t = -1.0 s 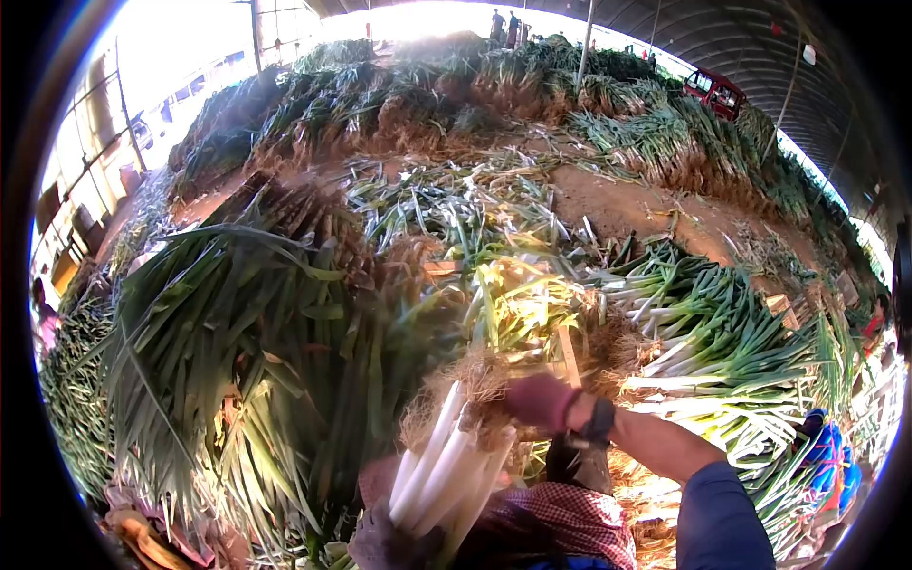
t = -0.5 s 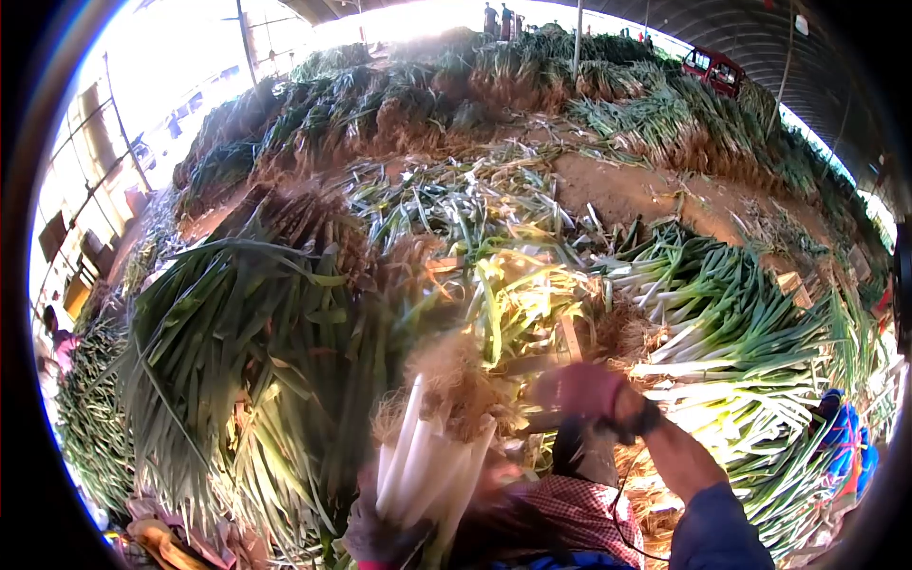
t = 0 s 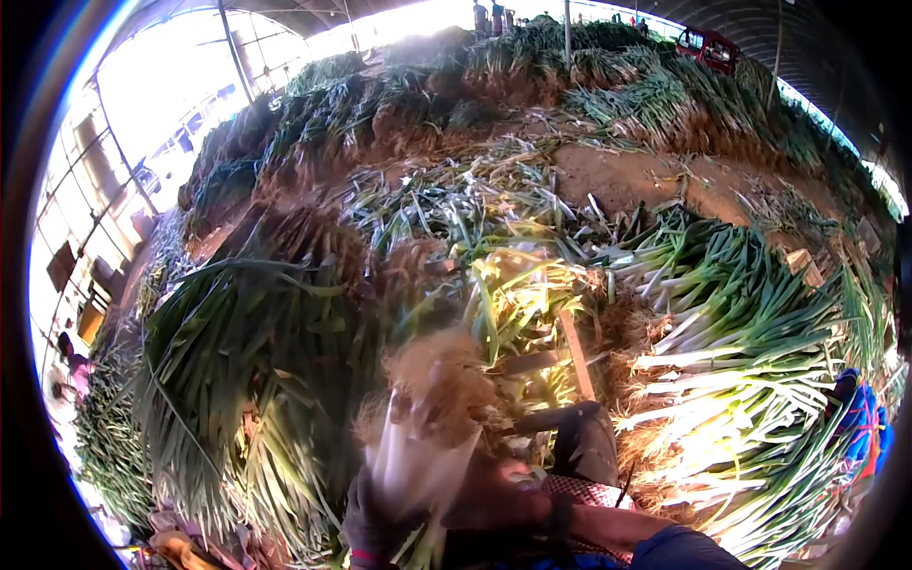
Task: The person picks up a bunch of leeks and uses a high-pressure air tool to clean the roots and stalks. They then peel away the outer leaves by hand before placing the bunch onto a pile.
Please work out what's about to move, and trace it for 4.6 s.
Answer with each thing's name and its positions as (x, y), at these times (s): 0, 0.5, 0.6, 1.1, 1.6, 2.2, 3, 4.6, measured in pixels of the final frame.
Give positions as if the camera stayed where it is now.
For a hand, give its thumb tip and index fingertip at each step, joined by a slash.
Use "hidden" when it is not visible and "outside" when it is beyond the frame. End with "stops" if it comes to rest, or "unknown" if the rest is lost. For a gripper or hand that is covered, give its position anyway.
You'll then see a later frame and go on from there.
bunch of leeks with white stalks and brown roots: (420, 456) (417, 456) (415, 455) (411, 455) (411, 456) (402, 460) (398, 467) (404, 472)
left hand: (425, 512)/(359, 465) (419, 509)/(359, 463) (416, 508)/(357, 462) (431, 520)/(356, 466) (427, 519)/(355, 465) (442, 528)/(355, 478) (431, 516)/(357, 472) (434, 512)/(355, 473)
right hand: (447, 506)/(441, 493) (430, 502)/(431, 493) (429, 497)/(430, 496) (428, 495)/(430, 493) (442, 505)/(426, 476) (488, 496)/(442, 465) (486, 443)/(484, 417) (516, 294)/(520, 293)

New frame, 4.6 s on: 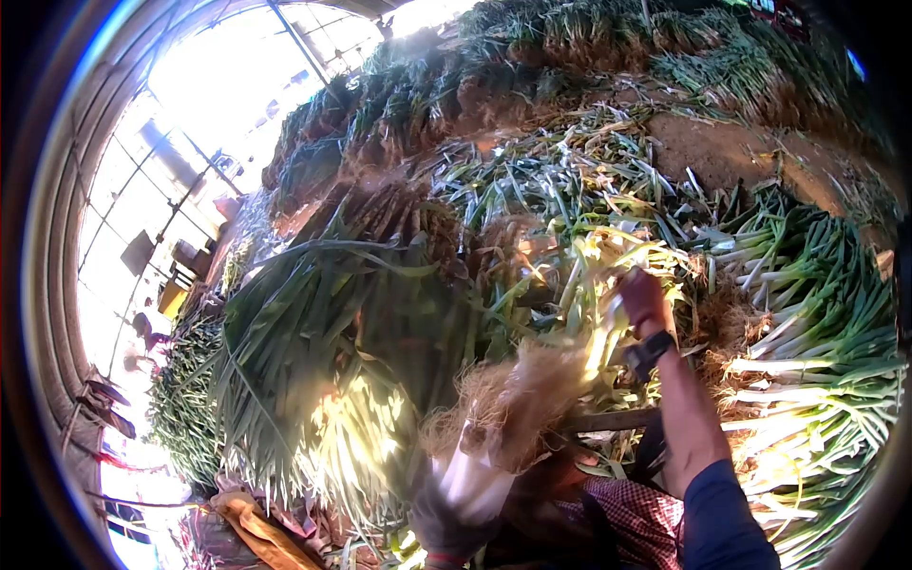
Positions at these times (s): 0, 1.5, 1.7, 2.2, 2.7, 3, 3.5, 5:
bunch of leeks with white stalks and brown roots: (479, 470) (473, 473) (475, 472) (479, 464) (484, 467) (486, 465) (492, 469) (540, 481)
left hand: (502, 512)/(429, 469) (500, 513)/(433, 469) (500, 512)/(433, 468) (502, 512)/(431, 470) (503, 508)/(435, 465) (502, 505)/(439, 463) (503, 505)/(441, 465) (536, 506)/(508, 473)
right hand: (617, 283)/(620, 282) (545, 361)/(552, 346) (516, 428)/(529, 409) (578, 337)/(581, 308) (545, 364)/(546, 357) (506, 451)/(524, 435) (584, 336)/(598, 329) (599, 373)/(608, 353)

